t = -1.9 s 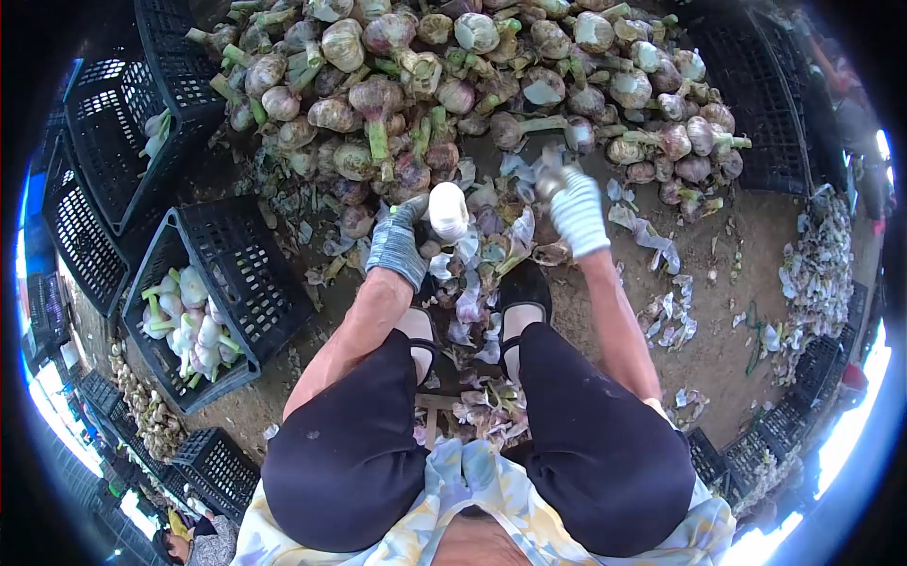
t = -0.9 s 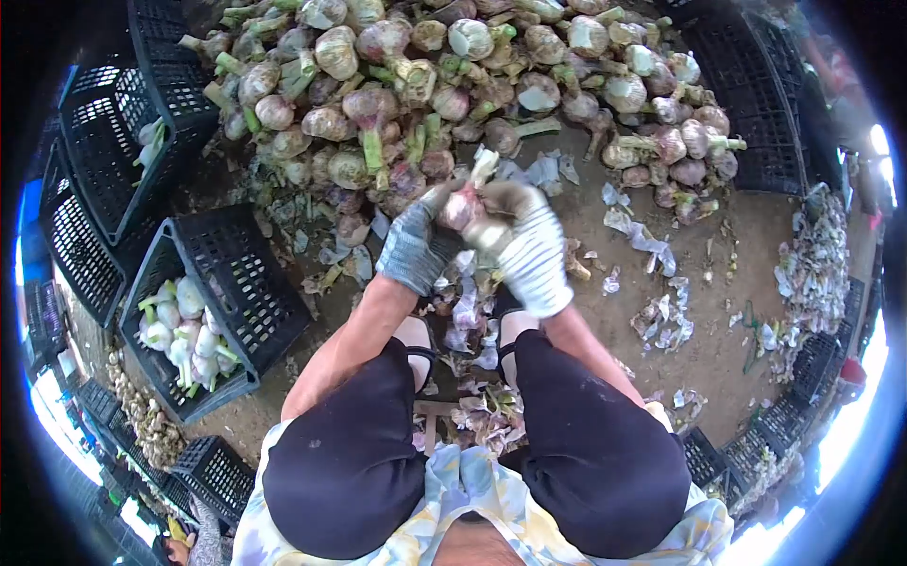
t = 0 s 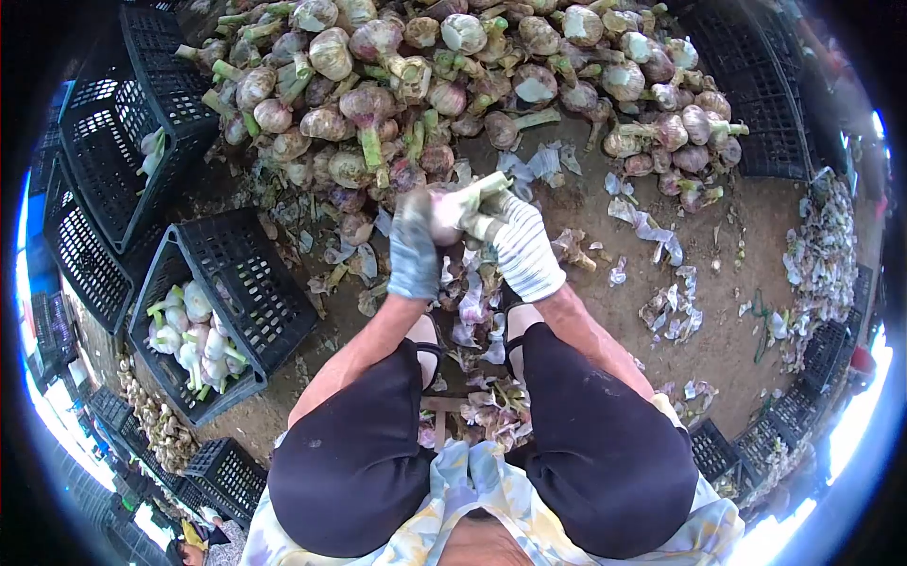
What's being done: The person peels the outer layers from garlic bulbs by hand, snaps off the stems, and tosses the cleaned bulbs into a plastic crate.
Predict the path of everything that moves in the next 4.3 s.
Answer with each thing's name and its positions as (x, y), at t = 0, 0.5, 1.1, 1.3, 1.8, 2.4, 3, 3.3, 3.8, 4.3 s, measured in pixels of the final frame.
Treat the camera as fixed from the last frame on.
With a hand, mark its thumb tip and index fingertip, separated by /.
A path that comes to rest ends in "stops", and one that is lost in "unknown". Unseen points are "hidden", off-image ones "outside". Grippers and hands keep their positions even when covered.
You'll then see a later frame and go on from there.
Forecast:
purple-streaked garlic bulb: (448, 215) (437, 222) (438, 211) (448, 226) (449, 222) (446, 198) (216, 279) hidden hidden hidden
garlic bulb with long green stem: (500, 130) (500, 130) (500, 130) (500, 130) (500, 130) (500, 130) (500, 130) (499, 131) (448, 203) (445, 204)
left hand: (430, 204)/(440, 195) (407, 183)/(450, 201) (409, 176)/(443, 182) (460, 204)/(453, 186) (409, 184)/(441, 196) (410, 184)/(422, 196) (206, 282)/(213, 286) (242, 243)/(257, 230) (470, 216)/(432, 180) (471, 213)/(432, 181)
right hand: (468, 215)/(463, 206) (488, 214)/(480, 196) (482, 234)/(479, 220) (484, 246)/(480, 226) (477, 278)/(474, 260) (483, 236)/(482, 197) (540, 156)/(548, 138) (494, 152)/(517, 123) (473, 192)/(469, 182) (481, 200)/(473, 186)

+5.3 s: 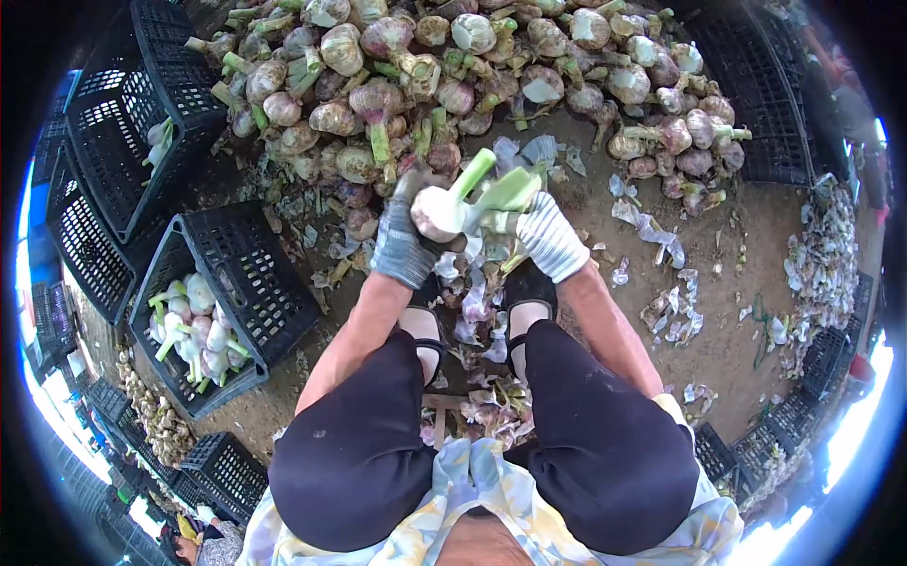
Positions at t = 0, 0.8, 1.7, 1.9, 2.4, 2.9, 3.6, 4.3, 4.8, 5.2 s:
garlic bulb with long green stem: (438, 212) (445, 212) (450, 212) (454, 223) (440, 218) (438, 212) (452, 230) (436, 214) (447, 221) (436, 217)
left hand: (412, 178)/(440, 184) (406, 178)/(447, 184) (426, 182)/(425, 189) (426, 187)/(429, 186) (401, 175)/(430, 185) (393, 182)/(424, 188) (429, 195)/(444, 204) (387, 178)/(416, 185) (421, 195)/(425, 195) (392, 185)/(413, 194)
right hand: (485, 221)/(481, 208) (481, 280)/(469, 271) (468, 225)/(466, 196) (511, 207)/(507, 196) (475, 218)/(473, 211) (469, 214)/(466, 211) (470, 253)/(465, 250) (450, 245)/(450, 233) (466, 248)/(457, 246) (471, 250)/(458, 238)

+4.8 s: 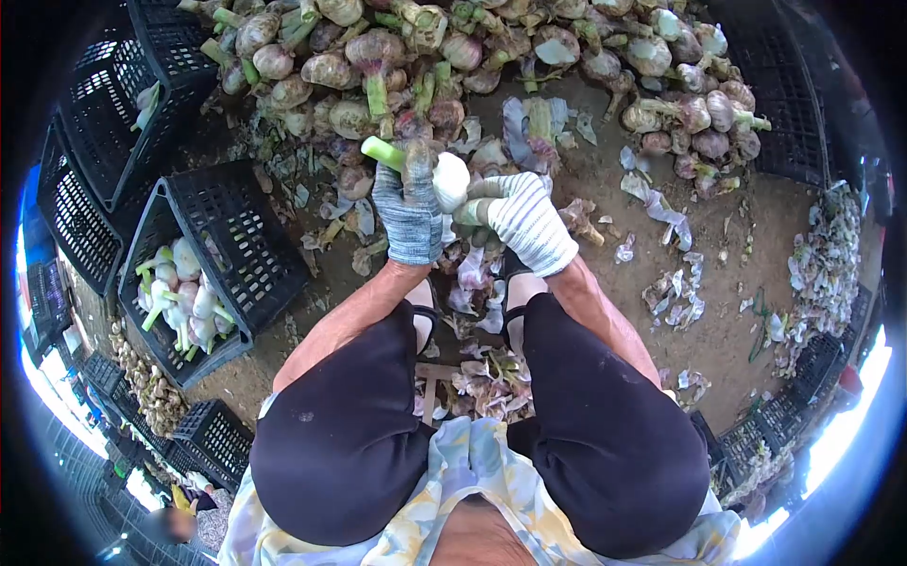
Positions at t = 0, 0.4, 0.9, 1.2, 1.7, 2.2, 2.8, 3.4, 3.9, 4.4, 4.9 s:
garlic bulb with long green stem: (446, 181) (435, 176) (254, 212) (156, 248) stops
pinkish garlic bulb with stem: (694, 115) (694, 115) (694, 115) (629, 125) (471, 171) (452, 171) (468, 191) (453, 187) (451, 180) (455, 187) (460, 186)
left hand: (418, 150)/(423, 152) (387, 140)/(410, 151) (101, 256)/(115, 232) (384, 136)/(393, 137) (503, 199)/(475, 131) (455, 181)/(458, 138) (486, 209)/(477, 152) (465, 192)/(455, 151) (416, 140)/(460, 155) (454, 161)/(453, 152) (418, 152)/(454, 159)
right hand: (465, 211)/(456, 208) (471, 213)/(457, 199) (660, 136)/(660, 114) (675, 106)/(674, 104) (508, 138)/(492, 134) (502, 165)/(488, 144) (498, 166)/(487, 155) (495, 174)/(484, 165) (486, 184)/(481, 171) (499, 185)/(496, 176) (501, 209)/(492, 171)

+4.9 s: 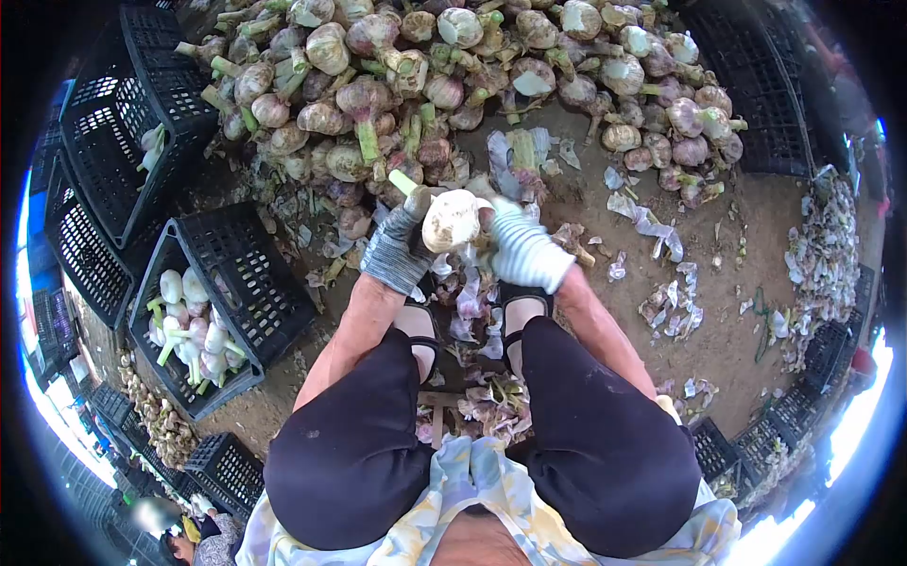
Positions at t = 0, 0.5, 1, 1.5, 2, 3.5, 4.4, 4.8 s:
pinkish garlic bulb with stem: (452, 221) (428, 206) (441, 222) (439, 231) (449, 236) (422, 223) hidden hidden
pale garlic bulb with short stem: (685, 116) (685, 116) (685, 116) (685, 116) (685, 116) (685, 116) (688, 125) (594, 119)
left hand: (408, 193)/(442, 197) (400, 184)/(423, 185) (412, 183)/(413, 199) (433, 180)/(410, 215) (435, 215)/(430, 223) (379, 183)/(418, 192) (274, 218)/(270, 214) (447, 159)/(481, 168)
right hand: (490, 240)/(479, 205) (471, 274)/(451, 263) (460, 224)/(462, 208) (469, 227)/(469, 213) (474, 230)/(468, 217) (450, 247)/(464, 185) (683, 113)/(710, 95) (604, 129)/(607, 107)

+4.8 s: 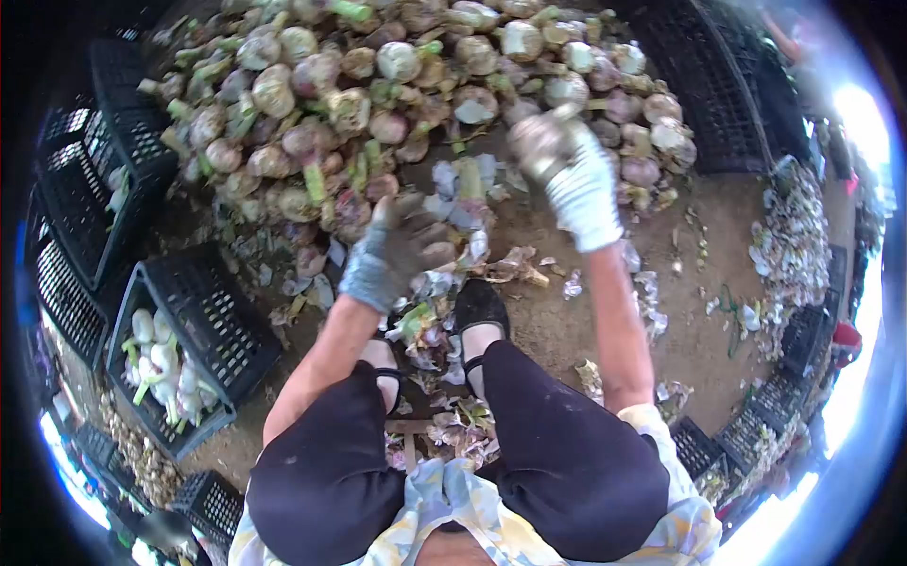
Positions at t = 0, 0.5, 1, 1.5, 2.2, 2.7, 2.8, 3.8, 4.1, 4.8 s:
pale garlic bulb with short stem: (537, 141) (380, 249) (375, 256) (382, 260) (379, 258) (391, 274) (388, 276) (383, 247) (391, 248) hidden
left hand: (387, 199)/(422, 203) (405, 257)/(386, 214) (384, 255)/(376, 221) (349, 227)/(388, 234) (358, 215)/(391, 221) (369, 243)/(388, 248) (359, 240)/(381, 245) (365, 219)/(374, 233) (357, 227)/(373, 226) (319, 230)/(340, 222)
right hand: (538, 155)/(542, 131) (409, 220)/(406, 214) (407, 220)/(403, 216) (427, 247)/(424, 234) (429, 268)/(419, 257) (460, 236)/(459, 223) (456, 249)/(449, 224) (403, 269)/(406, 250) (459, 240)/(460, 219) (661, 131)/(675, 125)

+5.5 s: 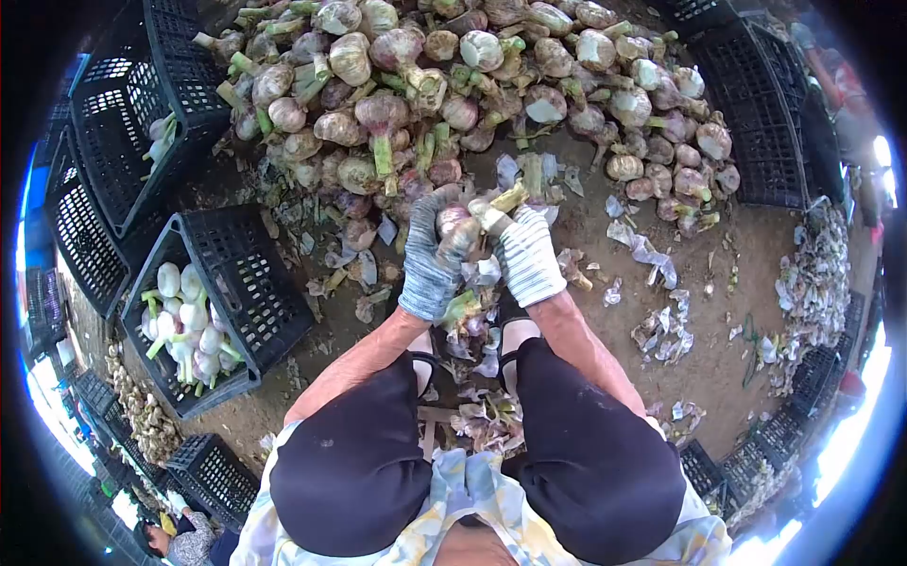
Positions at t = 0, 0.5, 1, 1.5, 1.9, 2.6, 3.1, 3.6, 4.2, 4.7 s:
large garlic bulb with green stem: (458, 225) (448, 242) (465, 217) (465, 248) (478, 229) (468, 232) (187, 272) hidden hidden hidden
purplish garlic bulb with thick stem: (690, 183) (690, 183) (690, 183) (690, 183) (690, 183) (690, 183) (715, 192) (601, 222) (546, 231) (555, 240)
left hand: (472, 223)/(458, 197) (422, 195)/(463, 213) (452, 200)/(454, 181) (462, 220)/(463, 213) (428, 199)/(460, 200) (451, 213)/(440, 213) (199, 256)/(196, 248) (502, 202)/(525, 200) (498, 257)/(474, 201) (475, 229)/(469, 195)
right hand: (481, 206)/(478, 201) (492, 239)/(486, 225) (502, 245)/(498, 229) (524, 236)/(524, 225) (496, 259)/(494, 222) (500, 227)/(507, 219) (691, 200)/(708, 196) (578, 213)/(573, 195) (514, 213)/(508, 207) (531, 230)/(517, 215)

